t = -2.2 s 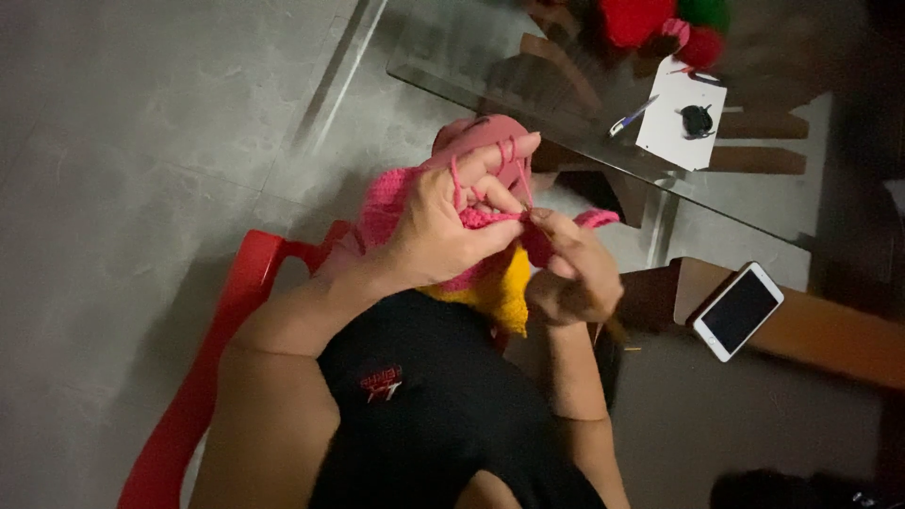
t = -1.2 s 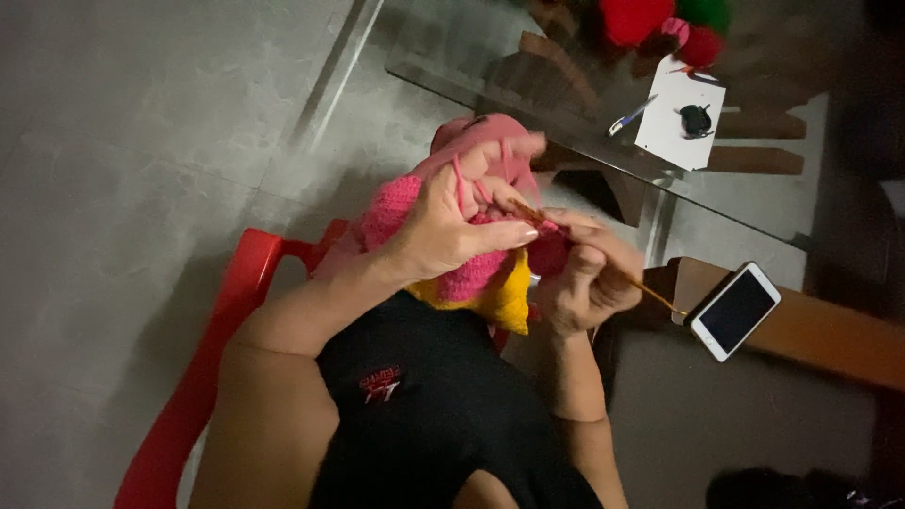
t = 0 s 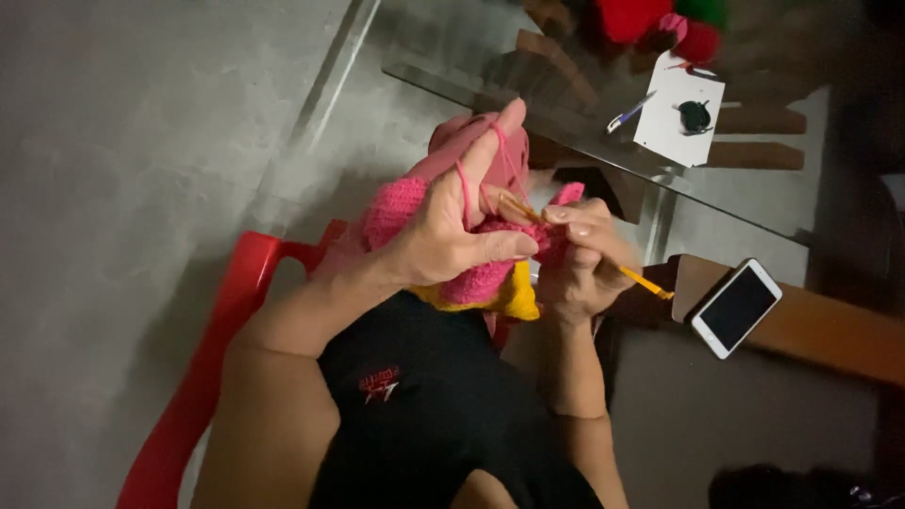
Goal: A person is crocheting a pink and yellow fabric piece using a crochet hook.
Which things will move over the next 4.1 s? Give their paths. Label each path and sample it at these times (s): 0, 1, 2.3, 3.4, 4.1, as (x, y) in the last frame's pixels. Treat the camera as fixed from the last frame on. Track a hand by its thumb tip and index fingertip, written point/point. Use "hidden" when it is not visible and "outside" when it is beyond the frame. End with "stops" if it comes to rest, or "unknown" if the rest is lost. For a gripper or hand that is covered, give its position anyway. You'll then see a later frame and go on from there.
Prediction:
gold crochet hook: (588, 246) (636, 243) (630, 246) (641, 267) (604, 233)
left hand: (545, 255)/(518, 95) (522, 224)/(538, 130) (517, 245)/(553, 161) (526, 233)/(554, 135) (545, 241)/(547, 138)
right hand: (587, 255)/(566, 229) (649, 245)/(612, 240) (651, 249)/(609, 237) (651, 270)/(619, 252) (610, 237)/(584, 219)

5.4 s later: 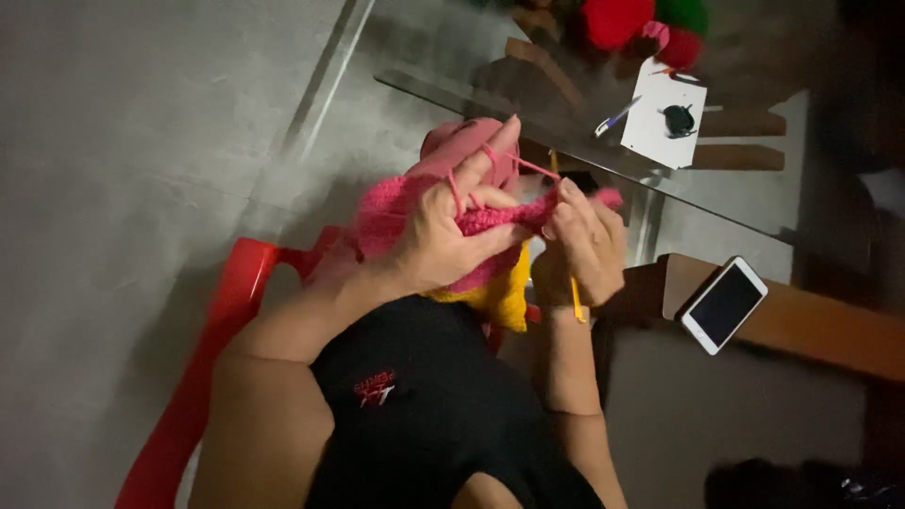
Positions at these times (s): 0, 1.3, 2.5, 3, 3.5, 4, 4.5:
gold crochet hook: (568, 247) (578, 246) (579, 235) (618, 238) (559, 246) (628, 267) (561, 258)
left hand: (529, 230)/(512, 129) (496, 219)/(513, 156) (519, 234)/(527, 180) (467, 275)/(497, 142) (540, 236)/(493, 100) (513, 227)/(506, 99) (534, 243)/(500, 137)
right hand: (554, 223)/(555, 210) (577, 244)/(561, 228) (589, 234)/(564, 226) (628, 239)/(598, 236) (548, 258)/(550, 234) (624, 263)/(606, 252) (526, 235)/(530, 216)

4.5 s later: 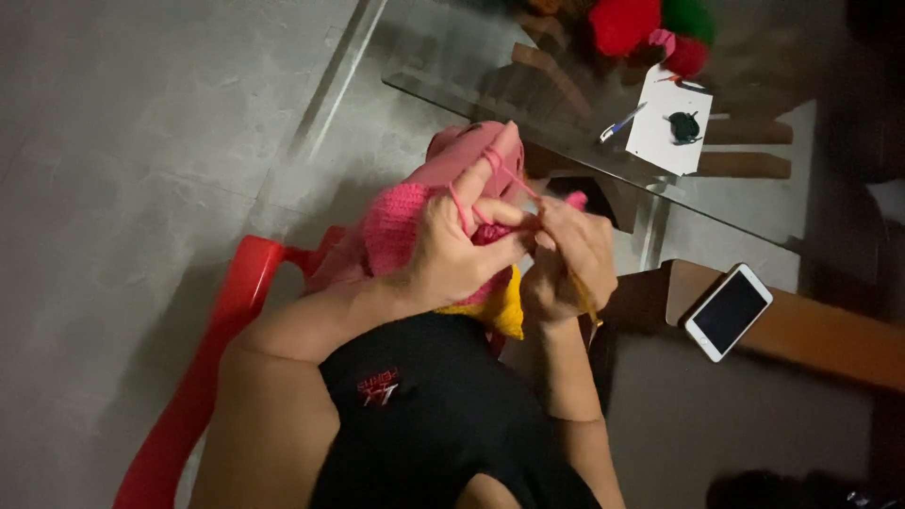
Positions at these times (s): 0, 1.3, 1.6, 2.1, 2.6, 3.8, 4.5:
gold crochet hook: (567, 262) (626, 256) (616, 240) (599, 261) (557, 240) (549, 262) (590, 285)
left hand: (541, 246)/(509, 142) (509, 255)/(542, 165) (528, 246)/(530, 138) (533, 239)/(538, 150) (517, 235)/(508, 134) (502, 208)/(511, 168) (511, 228)/(522, 165)
right hand: (533, 239)/(537, 220) (644, 263)/(606, 254) (631, 241)/(600, 231) (607, 256)/(588, 233) (531, 219)/(529, 217) (526, 245)/(524, 238) (579, 298)/(557, 263)

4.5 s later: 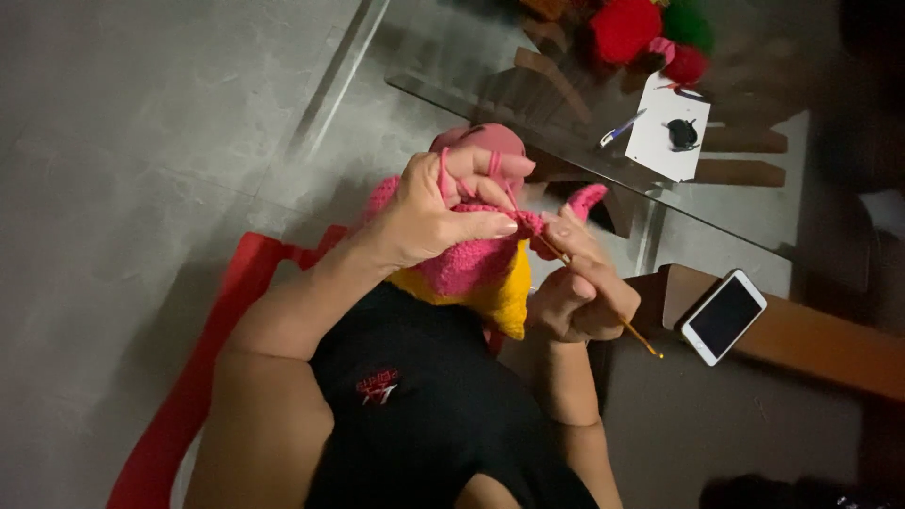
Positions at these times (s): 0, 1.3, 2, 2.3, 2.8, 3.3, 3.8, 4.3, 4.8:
gold crochet hook: (591, 287) (615, 272) (574, 263) (576, 255) (633, 271) (629, 259) (586, 236) (548, 182) (496, 76)
pink and yellow crocheted fabric: (464, 263) (465, 265) (464, 265) (468, 267) (463, 276) (464, 275) (459, 268) (462, 248) (456, 190)
left hand: (514, 230)/(526, 167) (515, 237)/(515, 124) (530, 232)/(519, 137) (538, 248)/(531, 136) (512, 257)/(547, 182) (515, 261)/(552, 189) (534, 243)/(536, 148) (510, 177)/(505, 175) (460, 100)/(461, 105)
right hand: (581, 300)/(559, 266) (606, 270)/(583, 248) (541, 244)/(546, 228) (567, 266)/(559, 233) (652, 281)/(619, 266) (650, 263)/(614, 255) (587, 232)/(567, 228) (519, 194)/(530, 189) (586, 126)/(571, 131)

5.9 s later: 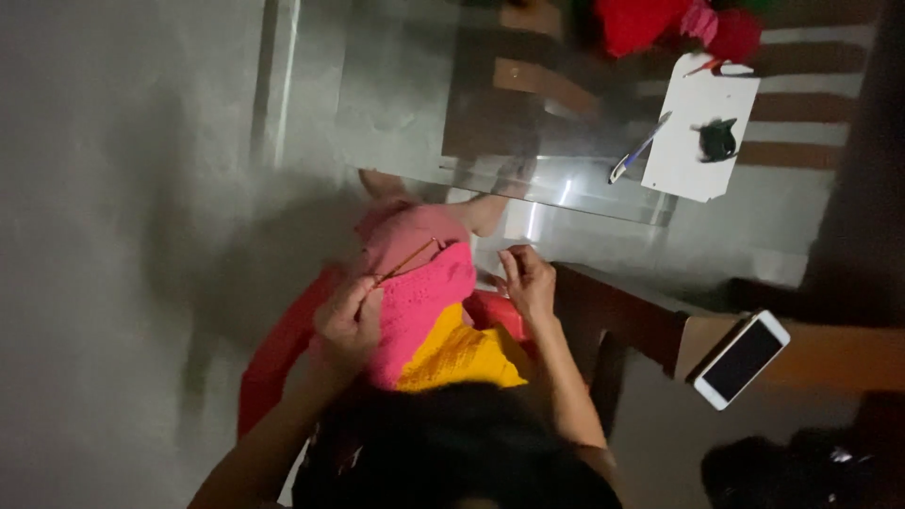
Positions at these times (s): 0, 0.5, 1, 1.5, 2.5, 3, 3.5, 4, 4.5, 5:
gold crochet hook: (404, 263) (457, 282) (466, 296) (511, 323) (575, 327) (505, 344) (562, 380) (554, 343) (540, 341) (594, 335)
pink and yellow crocheted fabric: (431, 322) (447, 347) (418, 355) (440, 343) (444, 358) (441, 344) (443, 354) (448, 356) stops
left hand: (378, 292)/(375, 286) (434, 299)/(432, 292) (441, 293)/(439, 299) (472, 314)/(437, 223) (485, 337)/(480, 248) (480, 318)/(463, 237) (478, 338)/(479, 246) (499, 333)/(489, 250) (499, 325)/(487, 236) (485, 322)/(495, 270)
right hand: (501, 251)/(505, 255) (525, 226)/(513, 234) (453, 300)/(443, 293) (496, 305)/(495, 296) (586, 325)/(563, 321) (494, 340)/(499, 302) (532, 380)/(526, 351) (555, 344)/(534, 329) (519, 340)/(510, 314) (602, 335)/(569, 325)

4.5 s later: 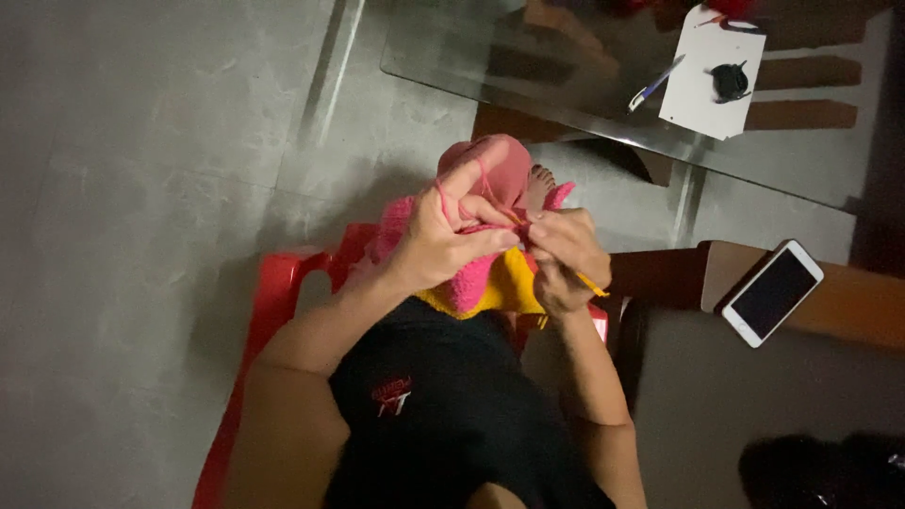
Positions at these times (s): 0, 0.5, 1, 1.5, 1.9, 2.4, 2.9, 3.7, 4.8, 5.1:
gold crochet hook: (557, 254) (614, 243) (591, 229) (594, 241) (615, 261) (583, 271) (578, 257) (617, 263) (559, 270) (592, 239)
pink and yellow crocheted fabric: (467, 273) (466, 273) (482, 268) (487, 268) (484, 267) (472, 259) (477, 271) (476, 276) (461, 258) (475, 265)
left hand: (516, 242)/(503, 152) (500, 235)/(511, 182) (485, 211)/(496, 191) (480, 264)/(489, 117) (489, 193)/(487, 189) (541, 249)/(499, 144) (534, 256)/(493, 138) (505, 256)/(525, 169) (530, 250)/(508, 159) (539, 256)/(531, 162)
right hand: (535, 253)/(527, 230) (622, 240)/(587, 238) (601, 223)/(579, 230) (593, 242)/(577, 238) (634, 258)/(601, 256) (567, 259)/(557, 240) (578, 263)/(552, 239) (635, 265)/(600, 256) (525, 248)/(531, 230) (606, 239)/(582, 227)

